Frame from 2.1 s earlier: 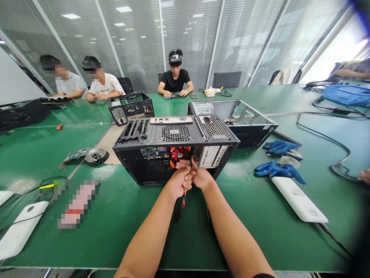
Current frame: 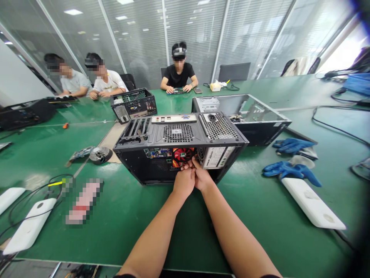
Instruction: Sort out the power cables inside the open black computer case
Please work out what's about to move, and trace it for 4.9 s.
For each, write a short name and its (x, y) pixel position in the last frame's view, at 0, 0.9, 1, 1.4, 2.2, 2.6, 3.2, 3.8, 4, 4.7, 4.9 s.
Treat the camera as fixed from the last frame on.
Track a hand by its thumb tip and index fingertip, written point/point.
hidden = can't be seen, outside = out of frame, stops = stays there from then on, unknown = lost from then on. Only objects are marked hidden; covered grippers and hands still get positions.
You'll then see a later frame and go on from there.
multicolored power cable bundle: (190, 168) (192, 167) (191, 169) (192, 169) (193, 169) (193, 168) (193, 169) (190, 187) (191, 187) (192, 185) (191, 192)

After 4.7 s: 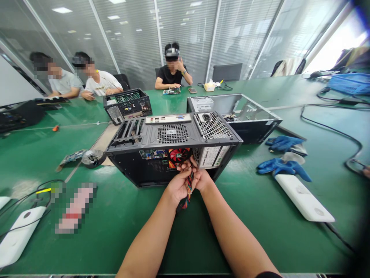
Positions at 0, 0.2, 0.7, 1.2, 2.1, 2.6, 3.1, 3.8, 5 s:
multicolored power cable bundle: (189, 185) (188, 193) (187, 192) (189, 170) (183, 192) (184, 191) (189, 170) stops
left hand: (191, 170)/(194, 170) (192, 168)/(193, 172) (189, 169)/(192, 173) (192, 171)/(193, 178) (191, 169)/(193, 175) (192, 168)/(192, 176) (192, 169)/(192, 176) (193, 168)/(191, 177) (191, 171)/(192, 179)

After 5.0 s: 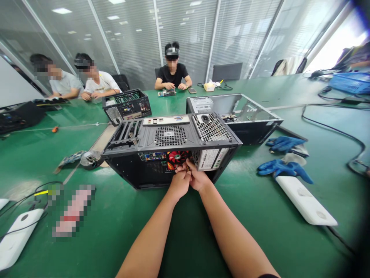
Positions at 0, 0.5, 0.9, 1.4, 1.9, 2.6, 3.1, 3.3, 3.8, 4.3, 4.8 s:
multicolored power cable bundle: (187, 171) (186, 178) (187, 173) (186, 170) (187, 170) (186, 170) (185, 171) (165, 194) (179, 171) (176, 165) (178, 173)
left hand: (190, 173)/(191, 181) (191, 168)/(189, 178) (190, 169)/(189, 179) (188, 173)/(189, 176) (188, 173)/(189, 177) (188, 172)/(188, 176) (188, 173)/(185, 174) (188, 173)/(184, 173) (177, 177)/(178, 171) (166, 168)/(170, 163) (169, 186)/(170, 176)
right hand: (185, 157)/(186, 166) (186, 158)/(184, 165) (185, 158)/(184, 166) (186, 158)/(184, 166) (187, 156)/(185, 165) (187, 157)/(185, 166) (186, 158)/(185, 166) (185, 159)/(186, 167) (181, 170)/(183, 174) (212, 212)/(212, 214) (209, 209)/(214, 216)

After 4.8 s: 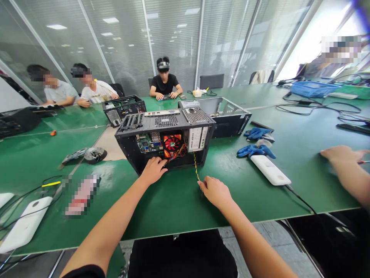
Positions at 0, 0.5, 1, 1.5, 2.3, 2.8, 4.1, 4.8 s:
yellow and black twisted cable: (196, 168) (192, 168) (185, 163) (179, 155) (180, 162) stops
left hand: (167, 169)/(167, 161) (167, 167)/(168, 160) (167, 166)/(166, 158) (168, 164)/(167, 158) (173, 181)/(170, 188) (169, 173)/(170, 180) (169, 175)/(170, 176) (169, 176)/(170, 177)
right hand: (200, 182)/(205, 187) (195, 182)/(196, 187) (179, 174)/(183, 175) (169, 165)/(172, 165) (169, 170)/(174, 173) (171, 167)/(175, 170) (170, 167)/(173, 177) (169, 171)/(173, 178)

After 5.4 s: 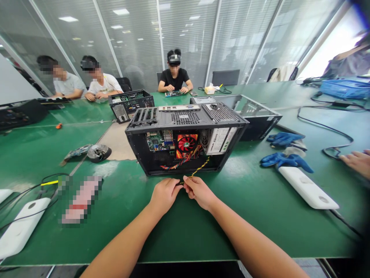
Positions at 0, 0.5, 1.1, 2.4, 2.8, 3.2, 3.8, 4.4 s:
left hand: (180, 186)/(180, 183) (180, 185)/(179, 188) (181, 185)/(180, 189) (180, 187)/(181, 185) (179, 184)/(180, 191) (180, 188)/(182, 186) (180, 187)/(182, 184) (180, 185)/(181, 190)

